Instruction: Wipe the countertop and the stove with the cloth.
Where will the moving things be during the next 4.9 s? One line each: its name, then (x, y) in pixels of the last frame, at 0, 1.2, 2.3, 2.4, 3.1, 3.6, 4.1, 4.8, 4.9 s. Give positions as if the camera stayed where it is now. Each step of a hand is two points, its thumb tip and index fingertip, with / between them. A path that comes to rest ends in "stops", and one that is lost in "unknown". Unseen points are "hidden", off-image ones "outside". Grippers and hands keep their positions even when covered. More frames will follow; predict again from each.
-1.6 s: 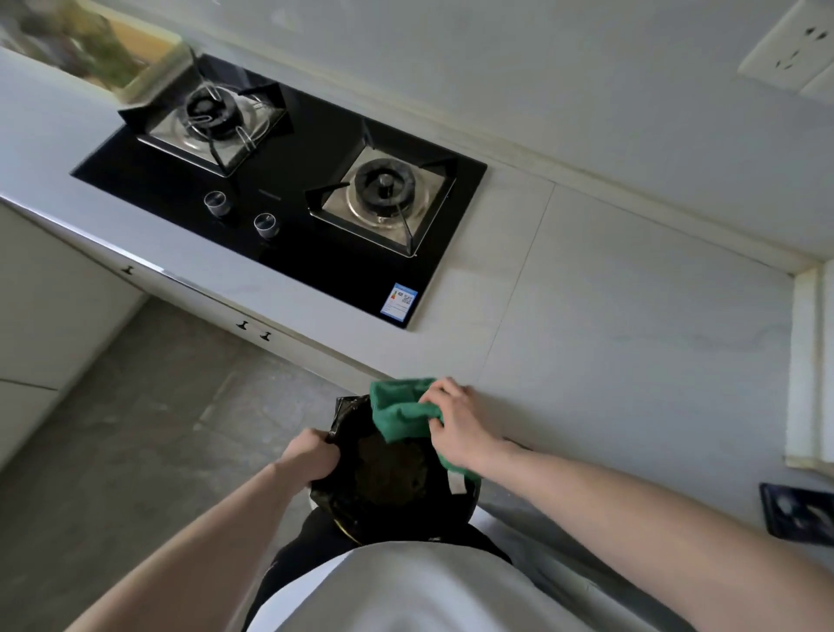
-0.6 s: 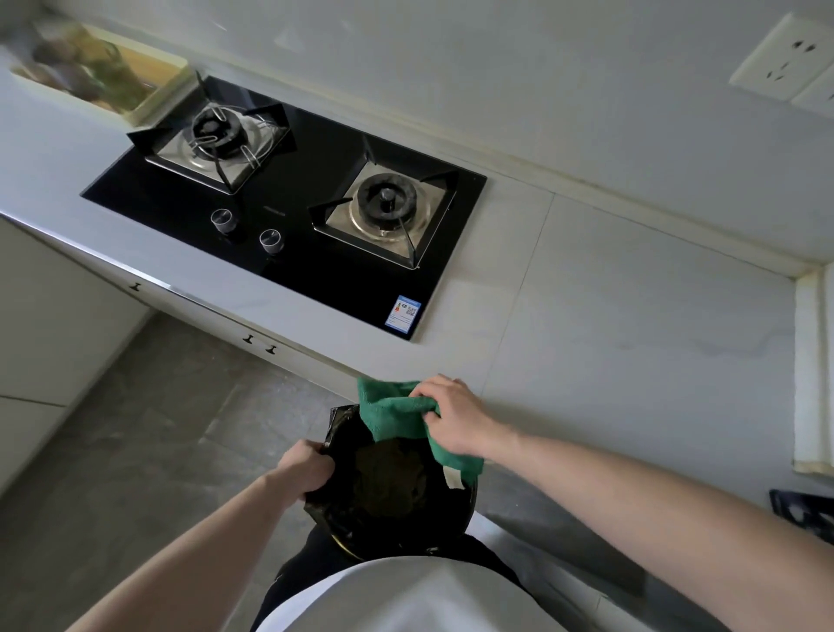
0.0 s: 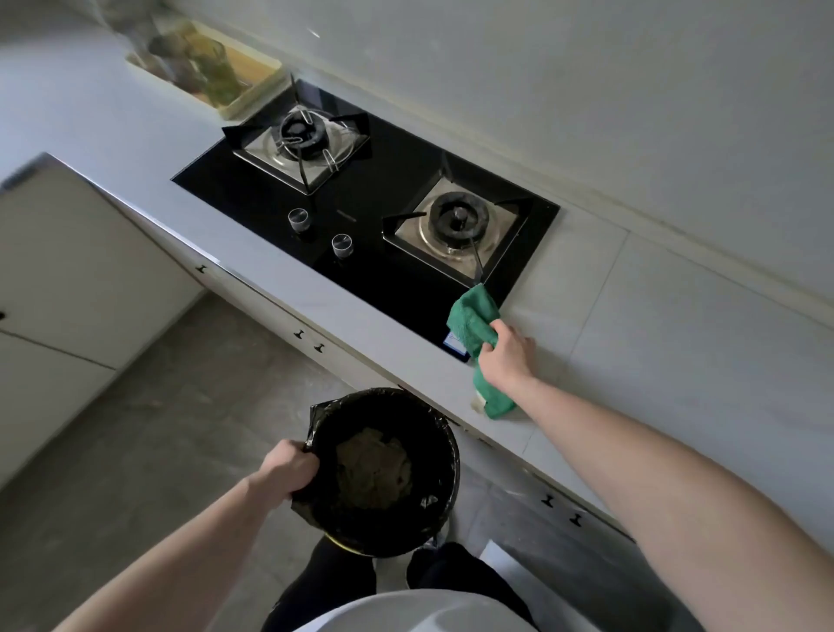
green cleaning cloth: (478, 332) (297, 382) (223, 323) (187, 309) (74, 205) (131, 163) (168, 133) (20, 205) (23, 197)
trash bin with black liner: (380, 472) (301, 439) (231, 381) (217, 377) (53, 332) (41, 298) (59, 256) (42, 264) (40, 270)
left hand: (308, 468)/(314, 474) (232, 421)/(242, 429) (155, 388)/(173, 391) (143, 387)/(159, 389) outside outside outside outside outside
right hand: (490, 346)/(490, 333) (322, 383)/(305, 371) (244, 314)/(231, 311) (209, 302)/(195, 303) (88, 204)/(78, 200) (139, 162)/(144, 158) (169, 128)/(181, 124) (38, 200)/(19, 200) (41, 192)/(22, 191)

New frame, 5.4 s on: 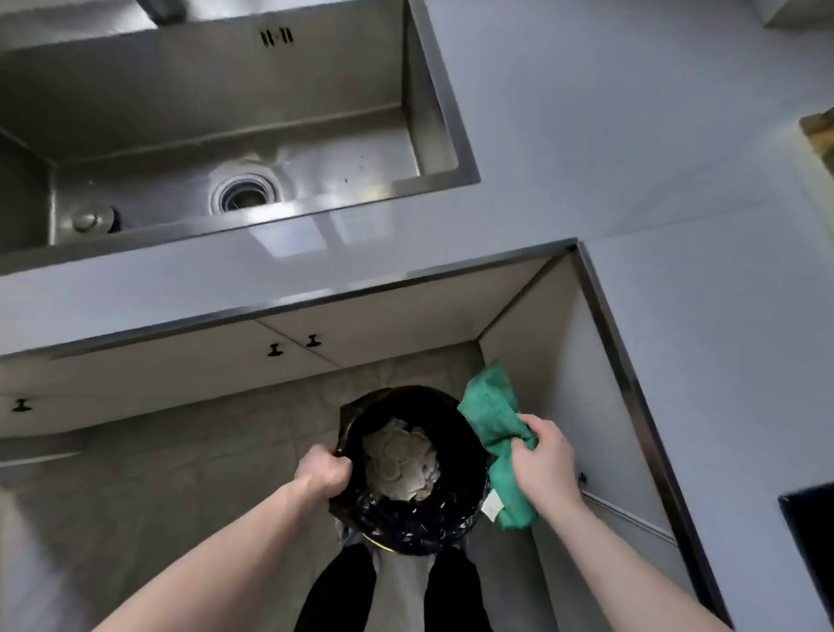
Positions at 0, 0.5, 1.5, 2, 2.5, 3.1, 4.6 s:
green cleaning cloth: (499, 427) (482, 418) (462, 437) (417, 436) outside outside outside
trash bin with black liner: (409, 469) (428, 433) (408, 447) (408, 447) (408, 447) hidden hidden
left hand: (341, 462)/(347, 470) (385, 437)/(390, 432) (377, 472)/(368, 435) (300, 535)/(305, 422) outside unknown
right hand: (519, 439)/(511, 416) (498, 427)/(493, 408) (492, 451)/(475, 425) (475, 439)/(429, 417) (32, 381)/outside outside outside

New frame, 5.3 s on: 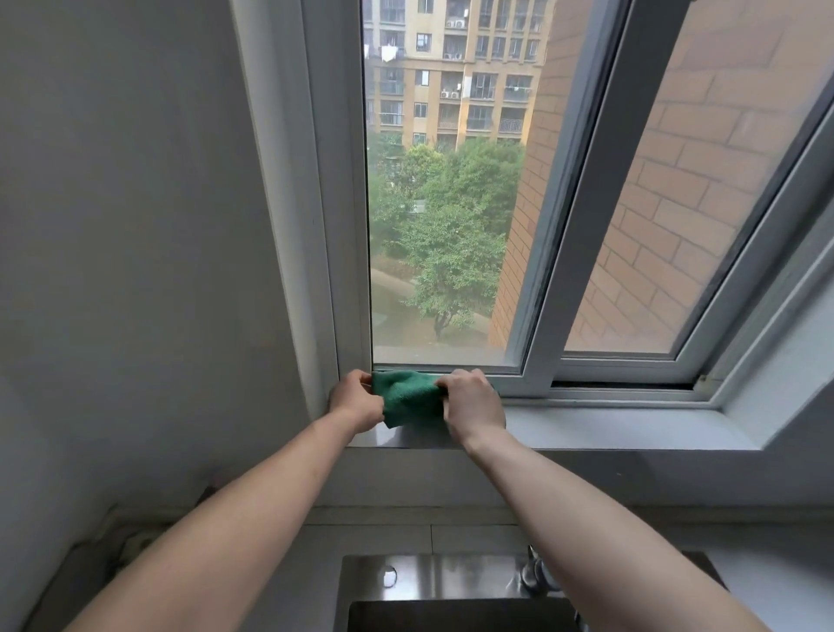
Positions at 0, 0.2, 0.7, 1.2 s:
green cleaning cloth: (410, 397) (415, 407) (423, 416) (426, 414)
left hand: (380, 403)/(377, 388) (375, 408)/(368, 386) (376, 469)/(392, 416) (391, 472)/(402, 438)
right hand: (456, 392)/(435, 382) (439, 419)/(432, 401) (443, 466)/(441, 419) (454, 464)/(448, 412)

